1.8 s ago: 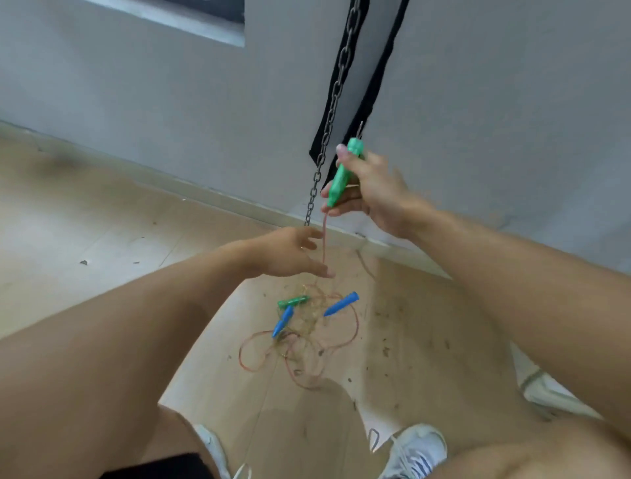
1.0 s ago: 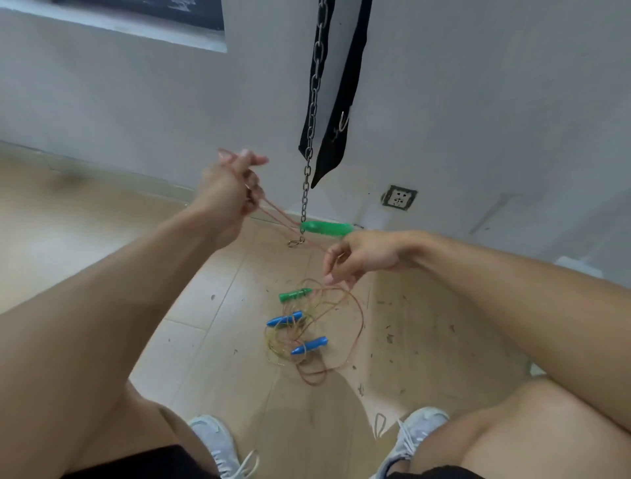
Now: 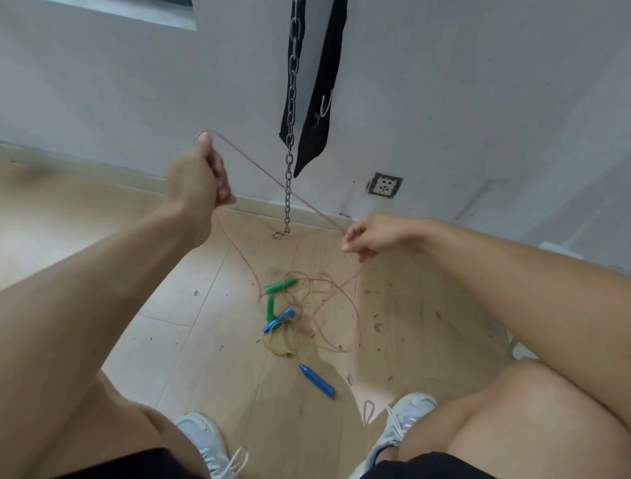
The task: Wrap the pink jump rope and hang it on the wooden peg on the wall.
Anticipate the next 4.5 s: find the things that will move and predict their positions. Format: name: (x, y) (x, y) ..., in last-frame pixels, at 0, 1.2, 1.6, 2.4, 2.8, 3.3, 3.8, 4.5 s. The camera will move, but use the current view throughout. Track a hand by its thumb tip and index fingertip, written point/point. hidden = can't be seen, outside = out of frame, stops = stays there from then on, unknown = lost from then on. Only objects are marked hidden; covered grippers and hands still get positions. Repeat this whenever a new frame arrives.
pink jump rope with green handles: (291, 257) (289, 241) (310, 234) (290, 241) (299, 237) (295, 239) (339, 218) (338, 267)
left hand: (205, 135)/(216, 168) (241, 122)/(255, 138) (312, 229)/(329, 223) (270, 146)/(282, 150) (292, 164)/(305, 175) (280, 128)/(292, 136) (279, 136)/(279, 152) (341, 198)/(354, 216)
right hand: (344, 248)/(344, 253) (347, 271)/(347, 272) (355, 127)/(345, 122) (318, 270)/(314, 281) (327, 167)/(312, 174) (295, 267)/(297, 273) (336, 127)/(348, 136) (361, 152)/(357, 173)

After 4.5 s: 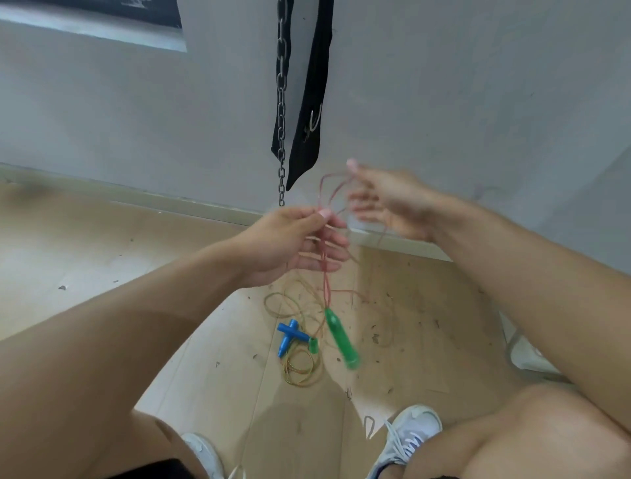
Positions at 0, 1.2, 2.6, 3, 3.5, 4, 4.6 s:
pink jump rope with green handles: (328, 281) (315, 254) (324, 291) (325, 254) (318, 244) (321, 201) (326, 256)
left hand: (328, 213)/(342, 231) (279, 178)/(298, 175) (289, 212)/(273, 239) (329, 273)/(322, 266) (312, 254)/(294, 254) (298, 217)/(284, 225) (310, 251)/(296, 249)
right hand: (348, 167)/(345, 187) (318, 249)/(311, 247) (321, 267)/(317, 270) (328, 214)/(328, 222) (343, 201)/(329, 209) (349, 199)/(344, 194) (317, 248)/(334, 242)

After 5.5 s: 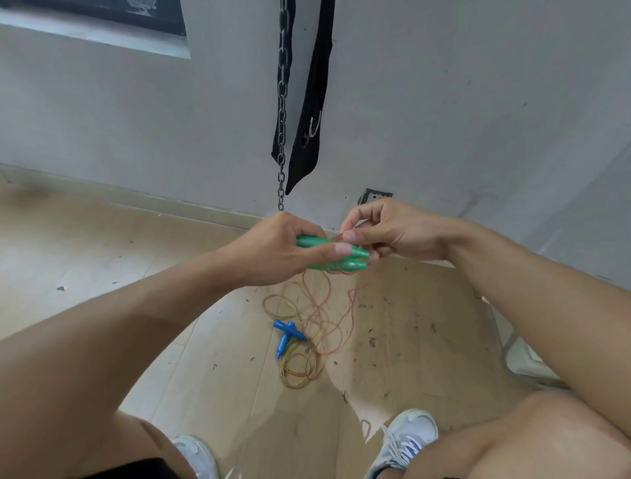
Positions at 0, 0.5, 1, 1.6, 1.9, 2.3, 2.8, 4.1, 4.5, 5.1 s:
pink jump rope with green handles: (330, 259) (298, 228) (321, 236) (297, 232) (323, 249) (307, 218) (301, 234) (314, 229) (281, 207) (319, 233)
left hand: (353, 245)/(330, 265) (279, 198)/(257, 224) (312, 181)/(288, 238) (286, 184)/(264, 231) (319, 192)/(288, 242) (285, 164)/(267, 226) (293, 184)/(269, 233) (297, 172)/(279, 230) (254, 160)/(250, 214) (303, 181)/(298, 243)
right hand: (340, 239)/(340, 240) (297, 255)/(294, 263) (320, 205)/(323, 222) (298, 237)/(304, 261) (312, 218)/(333, 232) (316, 225)/(313, 238) (301, 206)/(313, 224) (308, 207)/(308, 225) (282, 228)/(288, 253) (315, 209)/(318, 221)

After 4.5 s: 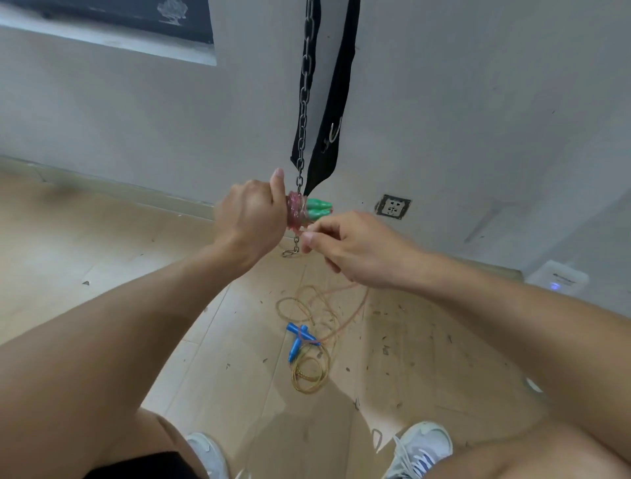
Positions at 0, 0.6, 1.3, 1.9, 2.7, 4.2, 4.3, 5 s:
pink jump rope with green handles: (301, 211) (338, 238) (314, 244) (315, 217) (318, 225) (312, 241) (313, 243) (315, 233)
left hand: (276, 164)/(271, 218) (324, 186)/(318, 248) (308, 192)/(287, 241) (310, 171)/(299, 233) (317, 187)/(301, 207) (326, 243)/(319, 226) (326, 243)/(320, 228) (327, 238)/(323, 217)
right hand: (302, 232)/(307, 257) (335, 214)/(338, 226) (312, 220)/(330, 246) (314, 235)/(309, 255) (333, 212)/(339, 218) (343, 238)/(337, 232) (343, 237)/(336, 229) (345, 231)/(337, 219)

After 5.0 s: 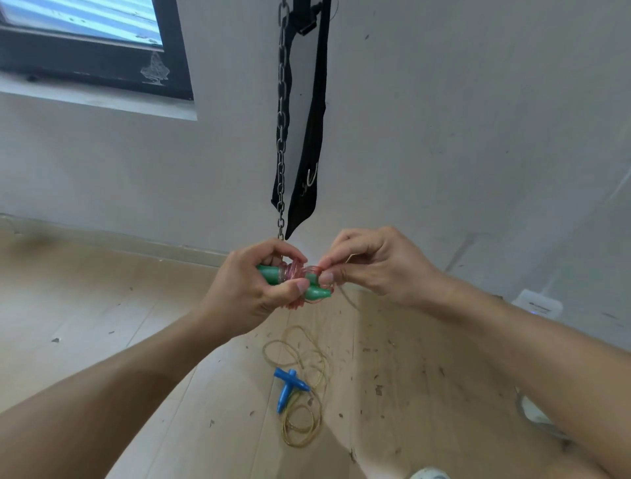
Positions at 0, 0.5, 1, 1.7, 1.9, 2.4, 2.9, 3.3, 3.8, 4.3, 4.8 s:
pink jump rope with green handles: (295, 281) (288, 277) (301, 290) (299, 294) (301, 293) (299, 295) (300, 299) (288, 277) (293, 281) (289, 273) (286, 261)
left hand: (307, 285)/(302, 265) (305, 277)/(295, 260) (312, 286)/(304, 278) (306, 273)/(309, 291) (309, 274)/(309, 290) (319, 281)/(306, 280) (317, 301)/(306, 284) (304, 276)/(290, 258) (309, 283)/(299, 263) (309, 276)/(296, 254) (302, 256)/(289, 243)
right hand: (323, 278)/(315, 267) (325, 289)/(315, 273) (324, 293)/(313, 280) (322, 278)/(313, 284) (331, 281)/(321, 284) (326, 299)/(312, 296) (322, 314)/(320, 294) (327, 297)/(317, 280) (331, 291)/(320, 281) (331, 283)/(328, 268) (324, 266)/(309, 269)

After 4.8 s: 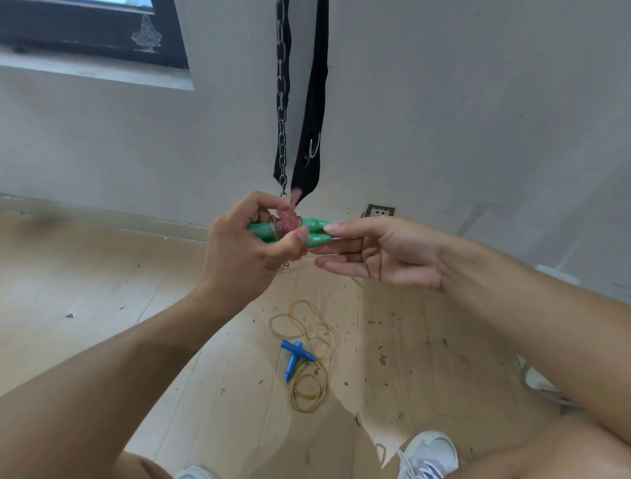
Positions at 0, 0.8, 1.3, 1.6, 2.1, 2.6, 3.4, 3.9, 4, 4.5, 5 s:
pink jump rope with green handles: (289, 230) (291, 233) (301, 257) (294, 247) (293, 246) (304, 261) (322, 277) (317, 282) (318, 283) (305, 260) (304, 249)
left hand: (305, 225)/(291, 212) (310, 233)/(294, 216) (319, 262)/(303, 244) (307, 243)/(296, 231) (307, 245)/(296, 231) (317, 261)/(308, 242) (338, 286)/(331, 260) (341, 296)/(325, 272) (341, 300)/(325, 272) (318, 248)/(305, 243) (311, 211)/(325, 241)
right hand: (328, 234)/(313, 239) (331, 204)/(319, 175) (322, 227)/(312, 221) (337, 245)/(330, 235) (335, 250)/(328, 244) (342, 272)/(338, 264) (355, 305)/(330, 301) (348, 298)/(329, 287) (351, 298)/(330, 287) (342, 245)/(326, 252) (333, 249)/(338, 246)

